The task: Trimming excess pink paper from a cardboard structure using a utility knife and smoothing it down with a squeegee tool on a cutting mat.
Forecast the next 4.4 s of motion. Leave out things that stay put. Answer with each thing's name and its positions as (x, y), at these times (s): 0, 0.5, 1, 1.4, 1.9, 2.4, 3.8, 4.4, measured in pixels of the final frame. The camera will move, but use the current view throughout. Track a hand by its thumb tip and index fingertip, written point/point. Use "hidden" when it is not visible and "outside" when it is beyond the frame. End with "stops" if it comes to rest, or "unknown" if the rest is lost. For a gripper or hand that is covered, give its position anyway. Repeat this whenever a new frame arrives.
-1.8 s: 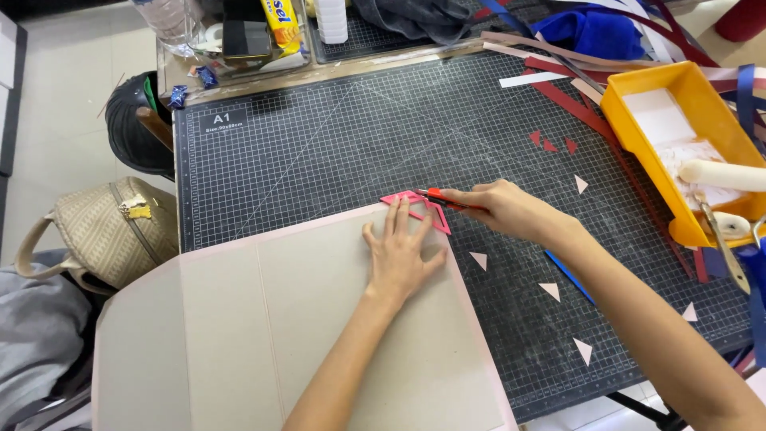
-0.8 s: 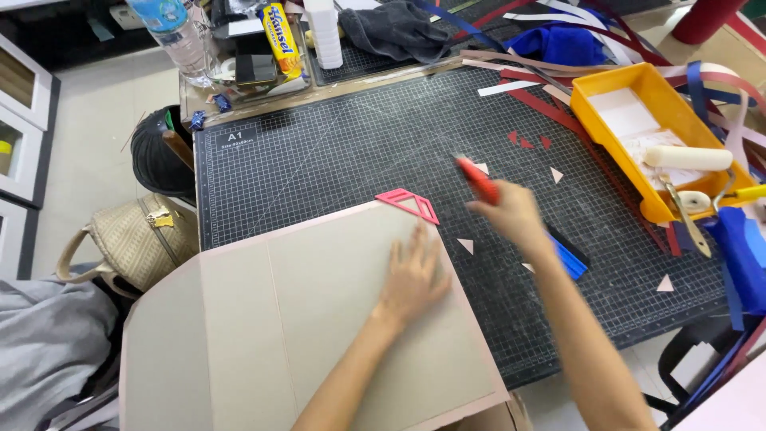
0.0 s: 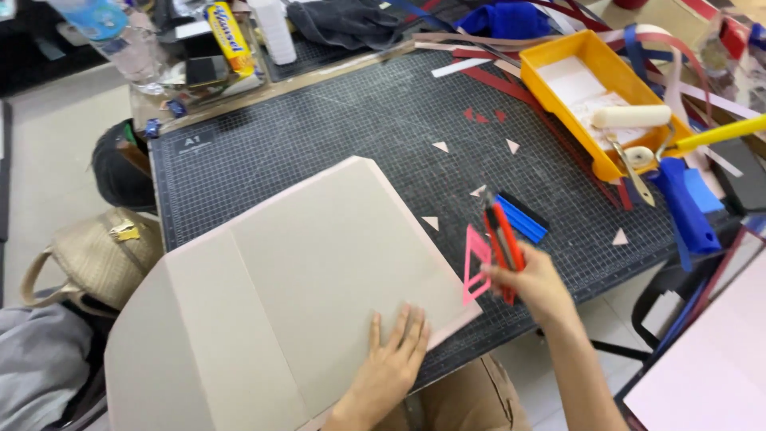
pink paper-covered cardboard panel: (269, 314) (267, 298) (267, 298) (267, 298) (267, 298) (267, 298) (266, 320) (221, 351)
red utility knife: (502, 243) (482, 274) (504, 332) (490, 320) (486, 360) (586, 286) (597, 208) (597, 208)
pink corner-cutting template: (476, 263) (463, 302) (464, 302) (464, 302) (464, 301) (469, 302) hidden (584, 228)
blue squeegee: (522, 217) (522, 217) (522, 217) (522, 217) (522, 217) (522, 217) (515, 198) (459, 275)
left hand: (412, 355)/(427, 325) (467, 319)/(470, 276) (469, 310)/(470, 272) (469, 309)/(471, 272) (469, 310)/(472, 272) (475, 313)/(471, 276) outside outside
right hand: (482, 271)/(490, 261) (463, 303)/(480, 299) (503, 350)/(505, 314) (492, 341)/(487, 302) (493, 393)/(484, 343) (585, 301)/(585, 273) (512, 210)/(521, 197) (455, 280)/(442, 259)

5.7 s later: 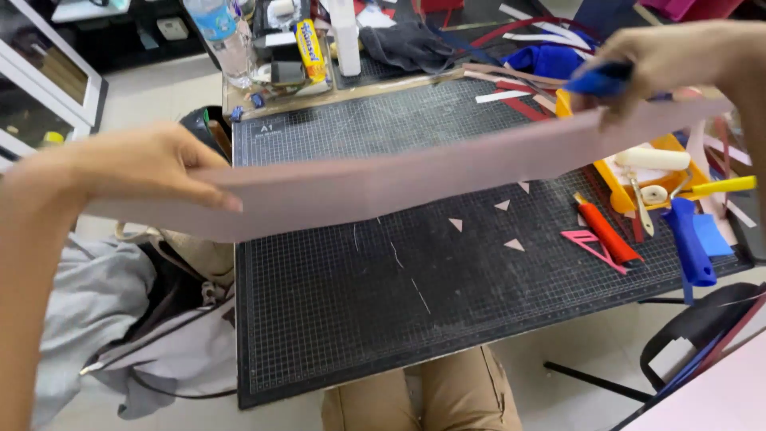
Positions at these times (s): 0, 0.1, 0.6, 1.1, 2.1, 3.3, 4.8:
pink paper-covered cardboard panel: (383, 186) (392, 166) (383, 154) (389, 149) (364, 163) (373, 164) (385, 156)
blue squeegee: (598, 80) (581, 47) (583, 26) (714, 101) (545, 58) (608, 120) hidden
left hand: (234, 204)/(220, 213) (246, 178)/(259, 97) (436, 120)/(463, 50) (432, 106)/(481, 40) (488, 89)/(503, 64) (574, 81)/(616, 49) (469, 91)/(445, 99)
right hand: (611, 131)/(577, 112) (590, 94)/(567, 74) (574, 74)/(570, 69) (720, 83)/(716, 85) (535, 62)/(542, 26) (616, 80)/(600, 68) (605, 30)/(607, 13)

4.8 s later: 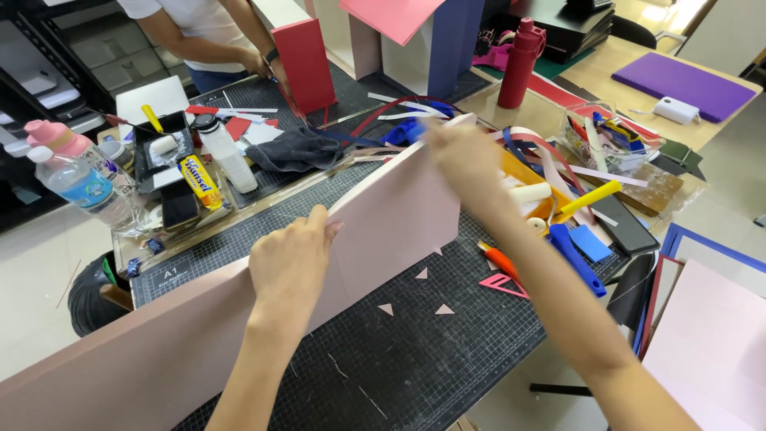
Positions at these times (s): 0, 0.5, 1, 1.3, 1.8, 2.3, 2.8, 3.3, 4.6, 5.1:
pink paper-covered cardboard panel: (287, 287) (281, 297) (281, 305) (280, 301) (270, 306) (251, 307) (240, 315) (250, 298) (204, 340) (217, 331)
blue squeegee: hidden (487, 98) (432, 129) (492, 107) (364, 166) (278, 213) (287, 203) (152, 272) (197, 246) outside
left hand: (335, 225)/(318, 235) (335, 235)/(316, 245) (341, 238)/(316, 251) (340, 235)/(320, 246) (314, 254)/(304, 241) (249, 288)/(236, 277) (229, 292)/(213, 280) (121, 340)/(114, 328) outside outside
right hand: (432, 138)/(430, 122) (490, 105)/(489, 91) (435, 134)/(443, 112) (488, 102)/(493, 91) (376, 177)/(369, 158) (289, 223)/(285, 205) (296, 209)/(294, 191) (143, 290)/(149, 256) (193, 251)/(208, 226) (7, 342)/(17, 316)

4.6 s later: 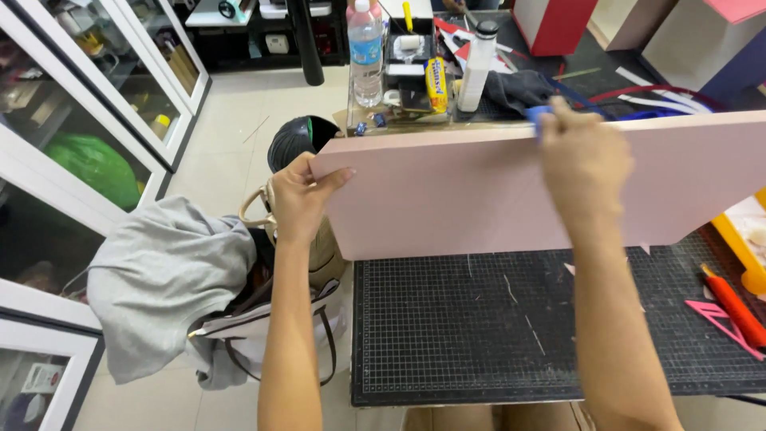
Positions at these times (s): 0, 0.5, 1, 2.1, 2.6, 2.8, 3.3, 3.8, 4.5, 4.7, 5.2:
pink paper-covered cardboard panel: (527, 192) (524, 193) (552, 187) (546, 193) (629, 111) (529, 123) (546, 224) (591, 240) (582, 223) (576, 222) (581, 217)
blue squeegee: (542, 116) (371, 119) (342, 117) (489, 202) (557, 233) (578, 242) (621, 261) outside outside outside outside
left hand: (351, 170)/(336, 175) (351, 173)/(332, 178) (327, 180)/(318, 180) (322, 191)/(303, 175) (481, 264)/(401, 242) (425, 240)/(390, 229) (320, 229)/(302, 215) (465, 236)/(455, 222) (675, 181)/(732, 164) (679, 180)/(726, 162) (683, 186)/(733, 169)
right hand: (551, 116)/(552, 105) (384, 122)/(389, 108) (333, 150)/(336, 114) (510, 199)/(511, 192) outside unknown

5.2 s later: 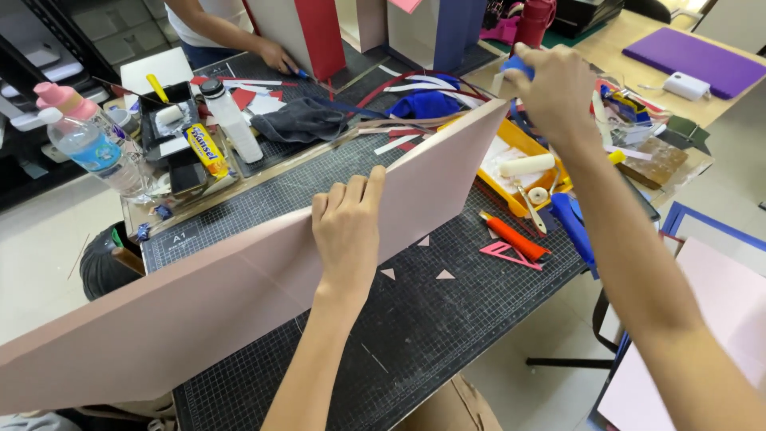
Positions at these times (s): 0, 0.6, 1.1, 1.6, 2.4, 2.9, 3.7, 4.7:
pink paper-covered cardboard panel: (287, 269) (278, 271) (270, 272) (269, 271) (243, 273) (244, 273) (233, 282) (238, 277)
blue squeegee: (518, 68) (447, 122) (391, 136) (294, 188) (288, 179) (227, 208) (198, 233) outside
left hand: (362, 196)/(378, 172) (295, 226)/(281, 217) (297, 224)/(285, 229) (287, 220)/(282, 217) (200, 261)/(188, 268) (113, 309)/(93, 312) (39, 349)/outside (23, 375)/(3, 372)
right hand: (506, 74)/(515, 49) (428, 129)/(431, 103) (381, 150)/(382, 131) (291, 203)/(292, 173) (285, 194)/(287, 169) (224, 221)/(221, 189) (182, 242)/(182, 212) outside

